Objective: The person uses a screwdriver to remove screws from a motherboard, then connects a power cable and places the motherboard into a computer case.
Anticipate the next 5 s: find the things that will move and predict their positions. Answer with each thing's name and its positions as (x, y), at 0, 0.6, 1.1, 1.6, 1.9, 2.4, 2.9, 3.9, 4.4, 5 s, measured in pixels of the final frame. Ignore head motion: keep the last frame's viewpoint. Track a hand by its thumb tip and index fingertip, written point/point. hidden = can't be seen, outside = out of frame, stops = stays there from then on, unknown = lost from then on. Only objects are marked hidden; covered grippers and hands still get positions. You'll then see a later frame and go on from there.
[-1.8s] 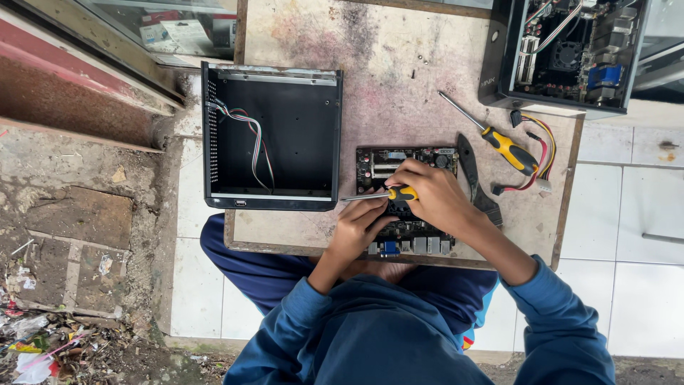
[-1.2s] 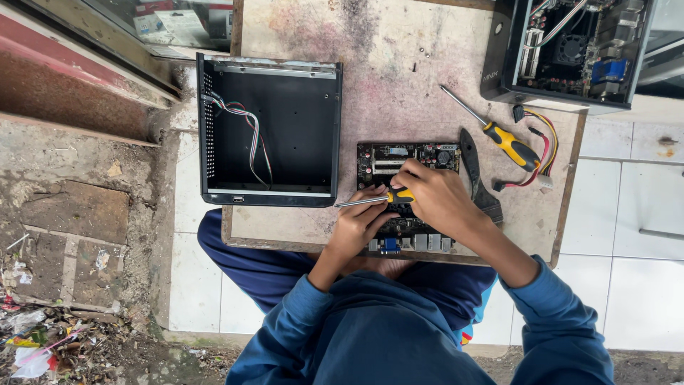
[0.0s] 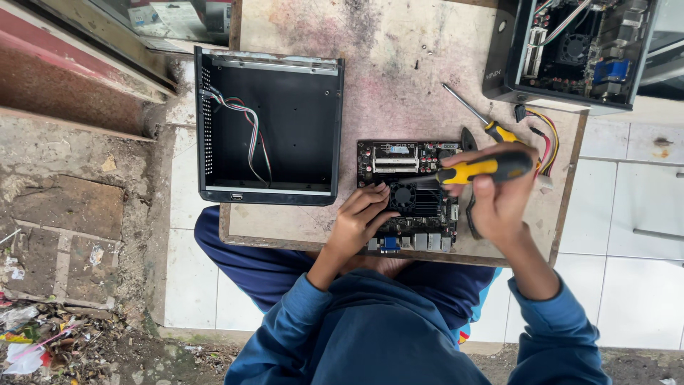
yellow and black screwdriver: (453, 174) (433, 187) (433, 189) (434, 190) hidden hidden hidden hidden hidden hidden
left hand: (401, 210)/(392, 201) (399, 210)/(391, 200) (400, 210)/(392, 200) (400, 210)/(391, 199) (398, 214)/(392, 196) (384, 207)/(382, 202) (387, 207)/(385, 202) (397, 208)/(389, 201) stops
right hand: (486, 178)/(484, 155) (445, 195)/(453, 174) (443, 195)/(451, 172) (421, 180)/(442, 182) (465, 175)/(408, 174) (406, 191)/(373, 179) (409, 198)/(396, 191) (427, 183)/(393, 175) (439, 194)/(388, 173) (390, 171)/(424, 163)

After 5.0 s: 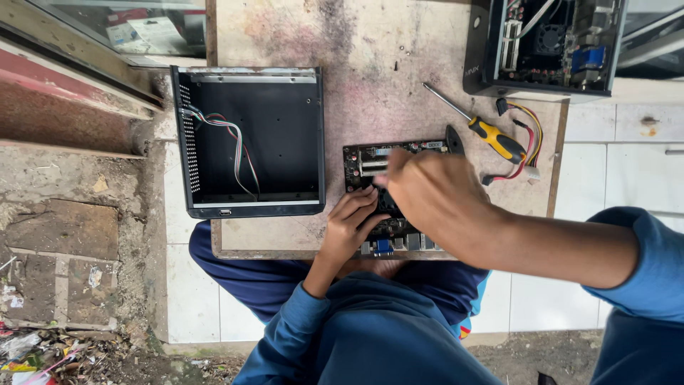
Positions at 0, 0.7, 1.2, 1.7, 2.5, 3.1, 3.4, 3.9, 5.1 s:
right hand: (375, 179)/(408, 169) (450, 178)/(371, 163) (397, 189)/(405, 192) (401, 196)/(388, 207) (407, 197)/(379, 184) (403, 196)/(397, 198) (397, 186)/(409, 187) (456, 202)/(459, 195) (443, 187)/(467, 192)

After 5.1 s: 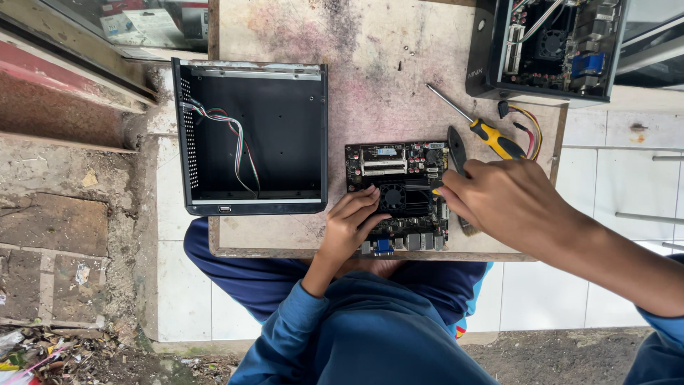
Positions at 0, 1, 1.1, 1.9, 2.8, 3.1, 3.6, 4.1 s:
yellow and black screwdriver: (437, 191) hidden hidden hidden hidden (436, 174) (448, 187) (478, 184)
right hand: (445, 188)/(469, 194) (493, 192)/(441, 204) (485, 190)/(437, 197) (478, 198)/(435, 205) (441, 209)/(429, 178) (407, 174)/(434, 167) (440, 203)/(436, 177) (467, 168)/(514, 169)

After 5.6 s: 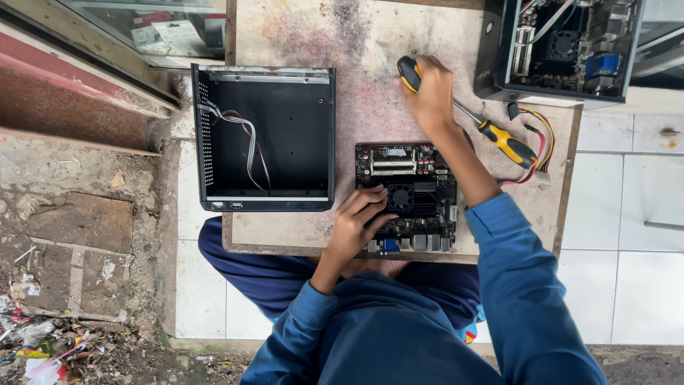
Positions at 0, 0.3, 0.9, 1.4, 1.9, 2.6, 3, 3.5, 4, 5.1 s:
yellow and black screwdriver: (411, 78) (409, 109) (399, 208) (395, 203) (400, 204) (480, 222) (453, 227) (440, 226) (412, 220) hidden
left hand: (397, 216)/(389, 201) (398, 212)/(388, 204) (395, 212)/(388, 207) (395, 212)/(387, 210) (397, 212)/(387, 208) (396, 213)/(388, 204) (396, 213)/(387, 205) (396, 212)/(387, 204) (396, 212)/(387, 204) (405, 217)/(411, 202)
right hand: (396, 80)/(407, 64) (392, 122)/(405, 119) (397, 214)/(383, 193) (392, 211)/(383, 187) (393, 208)/(387, 186) (514, 228)/(482, 211) (500, 255)/(453, 226) (479, 254)/(436, 222) (414, 222)/(383, 211) (434, 224)/(385, 209)

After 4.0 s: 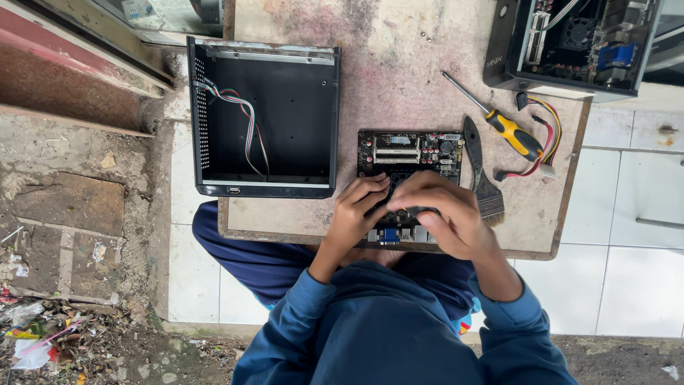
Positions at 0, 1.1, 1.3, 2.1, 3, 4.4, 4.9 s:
left hand: (399, 202)/(390, 193) (410, 207)/(417, 192) (411, 217)/(426, 192) (417, 211)/(420, 186) (415, 233)/(426, 152) (423, 226)/(419, 171) (423, 242)/(431, 167)
right hand: (423, 213)/(391, 200) (442, 215)/(391, 199) (471, 228)/(414, 227) (383, 221)/(428, 197) (465, 223)/(419, 217) (399, 228)/(443, 223) (415, 240)/(428, 232)

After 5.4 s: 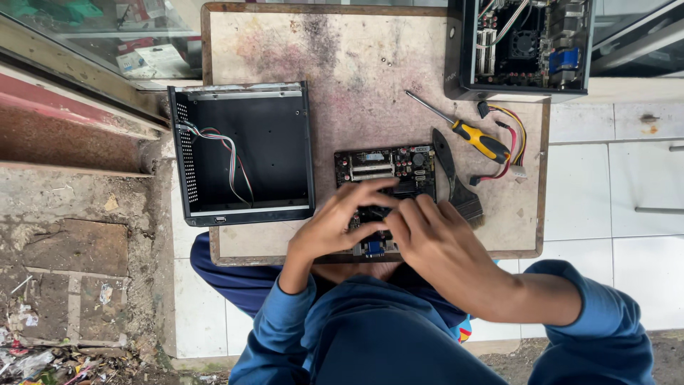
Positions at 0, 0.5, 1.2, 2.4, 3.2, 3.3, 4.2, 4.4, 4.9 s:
yellow and black screwdriver: (424, 204) (462, 187) (464, 177) (471, 173) (420, 173) stops
black motherboard with fan: (386, 200) (386, 200) (385, 201) (374, 194) (364, 188) stops
red SATA cable: (509, 159) (509, 159) (509, 159) (509, 159) (509, 161) (508, 159) (438, 205) (427, 215) (418, 238)
left hand: (390, 228)/(396, 182) (360, 210)/(357, 181) (380, 212)/(377, 188) (391, 245)/(400, 229) (340, 232)/(337, 226) (327, 229)/(326, 223) (395, 233)/(401, 204) (383, 216)/(390, 208) (395, 226)/(395, 217)
right hand: (422, 223)/(408, 227) (488, 183)/(497, 187) (485, 186)/(461, 197) (479, 192)/(487, 182) (479, 186)/(480, 177) (476, 186)/(477, 179) (470, 180)/(471, 171) (472, 202)/(471, 203) (424, 252)/(430, 231)

